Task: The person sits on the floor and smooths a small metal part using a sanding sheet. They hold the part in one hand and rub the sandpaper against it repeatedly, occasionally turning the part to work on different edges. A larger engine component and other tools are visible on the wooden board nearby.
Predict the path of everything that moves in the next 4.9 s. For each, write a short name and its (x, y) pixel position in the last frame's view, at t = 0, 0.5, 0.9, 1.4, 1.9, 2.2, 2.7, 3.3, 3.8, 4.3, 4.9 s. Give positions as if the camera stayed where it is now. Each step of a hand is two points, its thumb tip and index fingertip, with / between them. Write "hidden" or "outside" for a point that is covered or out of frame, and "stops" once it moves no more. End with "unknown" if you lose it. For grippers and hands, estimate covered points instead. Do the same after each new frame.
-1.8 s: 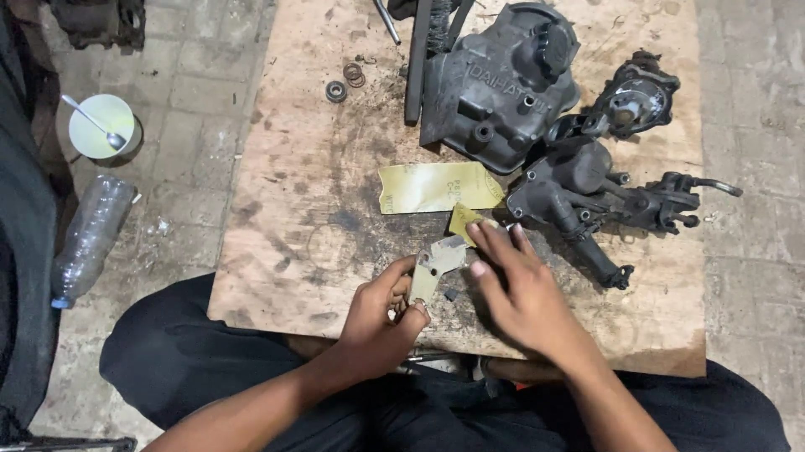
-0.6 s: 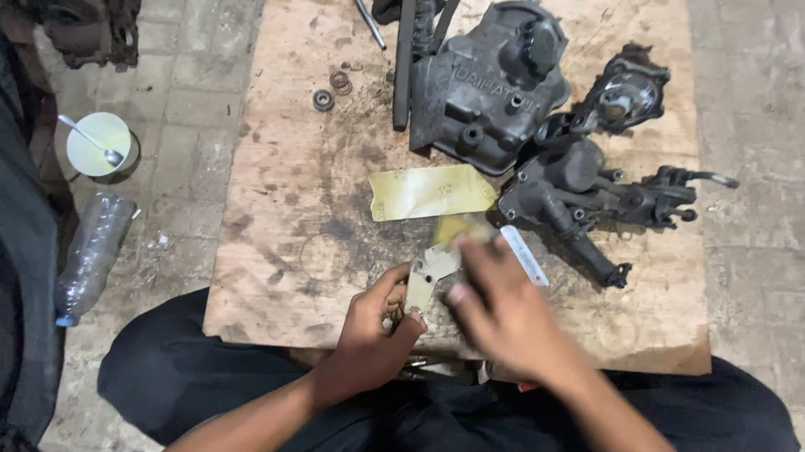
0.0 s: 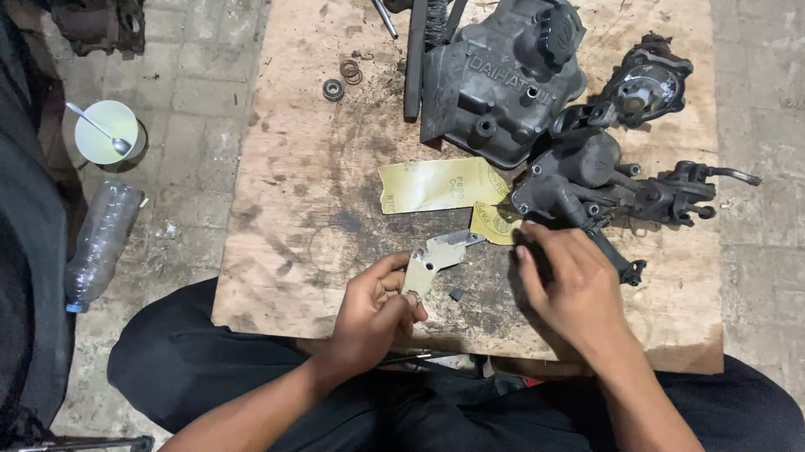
small angled metal part with beige gasket: (435, 260) (429, 256) (444, 268) (443, 265) (444, 272) stops
thin steel cutter blade: (539, 250) (544, 249) (532, 251) (518, 282) (477, 283) (479, 281) (478, 283) (476, 283) (477, 285) (476, 284) (471, 289)
left hand: (407, 300)/(418, 255) (396, 281)/(409, 255) (426, 320)/(431, 267) (424, 319)/(425, 264) (425, 323)/(433, 271) stops
right hand: (526, 251)/(531, 226) (540, 262)/(548, 239) (544, 275)/(545, 246) (537, 298)/(532, 287) (479, 296)/(476, 281) (482, 290)/(476, 277) (483, 296)/(478, 281) (476, 293)/(469, 286) (477, 294)/(471, 284) (477, 292)/(472, 281) (474, 300)/(467, 283)

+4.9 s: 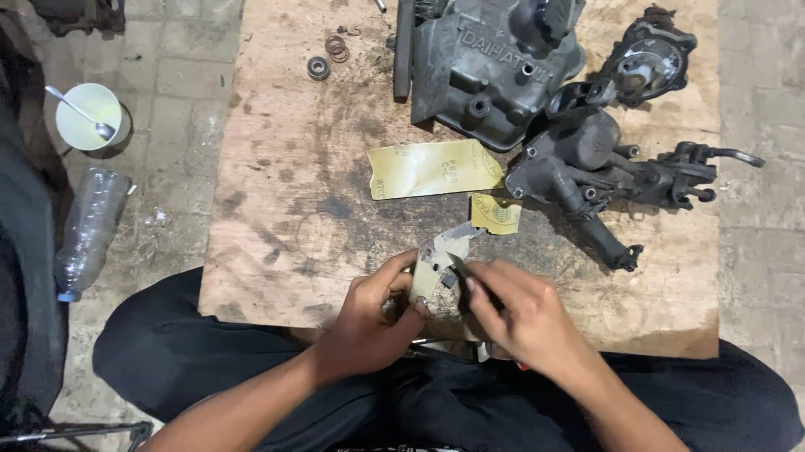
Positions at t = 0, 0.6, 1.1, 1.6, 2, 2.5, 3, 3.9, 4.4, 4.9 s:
thin steel cutter blade: (468, 274) (480, 264) (481, 262) (482, 263) (482, 267) (482, 265) (484, 263) (480, 262) stops
right hand: (472, 284)/(465, 267) (484, 274)/(477, 257) (483, 269)/(477, 255) (485, 271)/(478, 255) (483, 272)/(478, 259) (483, 271)/(476, 262) (488, 277)/(479, 260) (480, 272)/(480, 263) (486, 259)/(485, 259) (484, 264)/(485, 262)

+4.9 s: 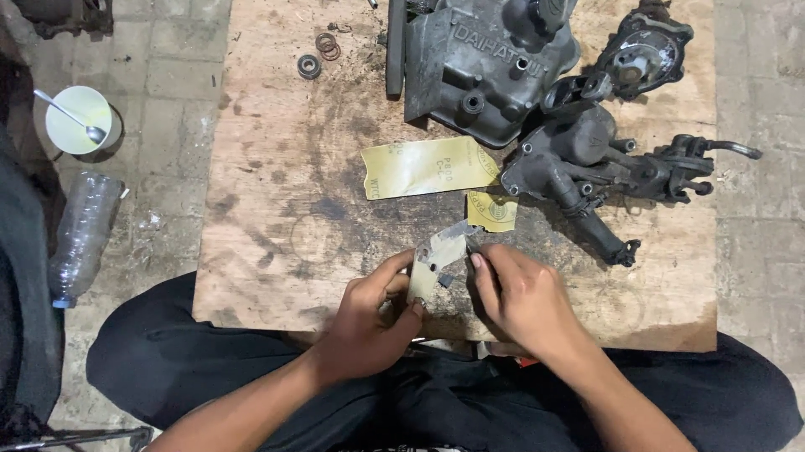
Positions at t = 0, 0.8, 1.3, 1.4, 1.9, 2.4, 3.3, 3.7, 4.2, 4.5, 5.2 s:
thin steel cutter blade: (475, 256) (475, 256) (474, 258) (467, 260) (466, 260) (463, 260) (464, 262) (461, 261) (463, 259) (457, 264) (466, 256)
right hand: (481, 262)/(482, 260) (482, 261)/(481, 262) (479, 265)/(478, 266) (472, 266)/(471, 272) (469, 267)/(468, 270) (468, 267)/(466, 268) (470, 270)/(467, 273) (467, 270)/(463, 273) (467, 263)/(465, 274) (461, 273)/(459, 275) (469, 263)/(466, 265)

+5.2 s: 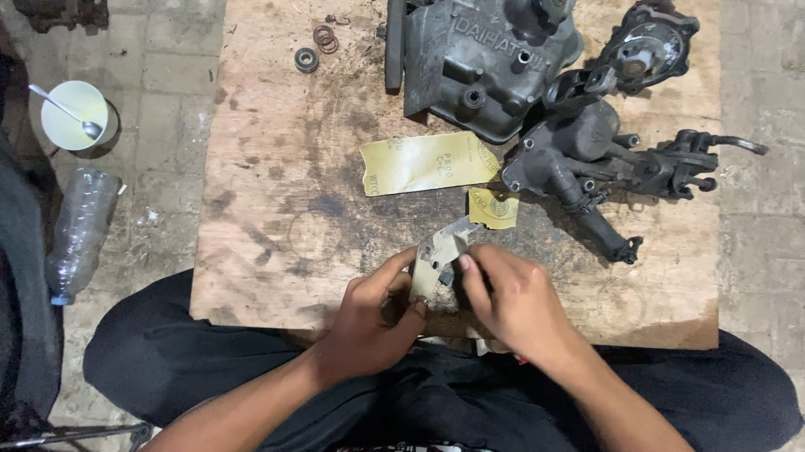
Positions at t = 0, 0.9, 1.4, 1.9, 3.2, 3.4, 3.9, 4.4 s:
thin steel cutter blade: (465, 252) (460, 255) (459, 256) (459, 254) (456, 255) (450, 258) stops
right hand: (469, 259)/(466, 261) (463, 264)/(458, 266) (464, 264)/(458, 268) (463, 265)/(460, 265) (458, 261)/(453, 264) (453, 271)/(448, 273) stops

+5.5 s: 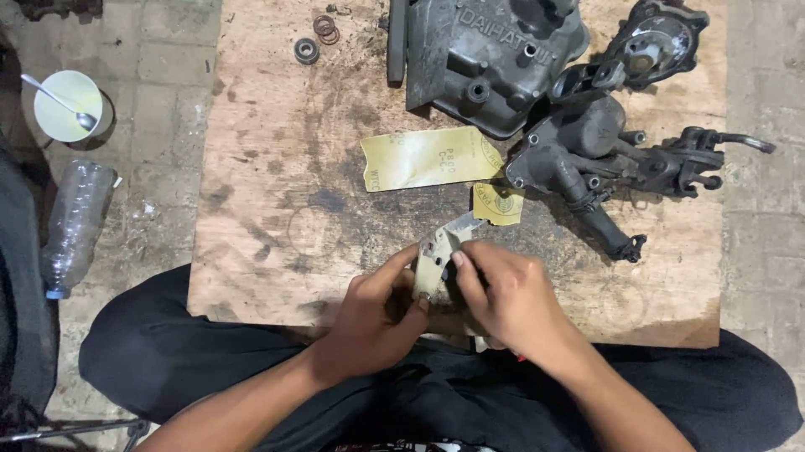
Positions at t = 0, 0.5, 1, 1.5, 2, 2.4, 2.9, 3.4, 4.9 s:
small angled metal part with beige gasket: (440, 251) (441, 251) (442, 252) (442, 251) (440, 270) (441, 236) (440, 249) stops
thin steel cutter blade: (458, 249) (455, 254) (456, 253) (451, 257) (496, 234) (481, 245) (477, 251) (478, 248) (470, 250)
left hand: (420, 309)/(428, 247) (421, 309)/(427, 248) (421, 309)/(432, 247) (423, 309)/(426, 249) (414, 301)/(444, 260) (419, 262)/(420, 220) (436, 260)/(429, 229) (442, 260)/(433, 234) (443, 261)/(430, 238)
right hand: (462, 260)/(458, 260) (459, 261)/(451, 268) (460, 259)/(453, 265) (454, 269)/(451, 272) (504, 248)/(494, 250) (489, 250)/(481, 244) (472, 247)/(468, 248) (475, 245)/(472, 247) (472, 251)/(468, 253)

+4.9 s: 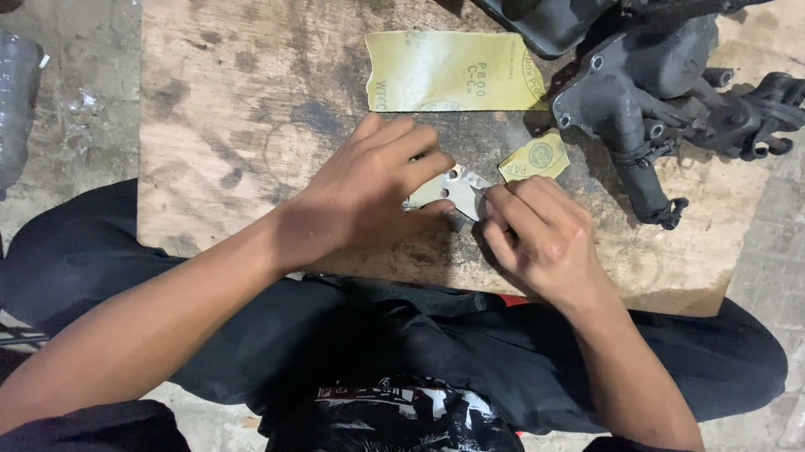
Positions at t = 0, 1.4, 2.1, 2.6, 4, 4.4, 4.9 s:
left hand: (447, 205)/(435, 175) (445, 207)/(446, 171) stops
right hand: (489, 200)/(482, 201) (496, 201)/(491, 183) (497, 200)/(493, 182) (496, 203)/(493, 180) (493, 213)/(488, 191) stops

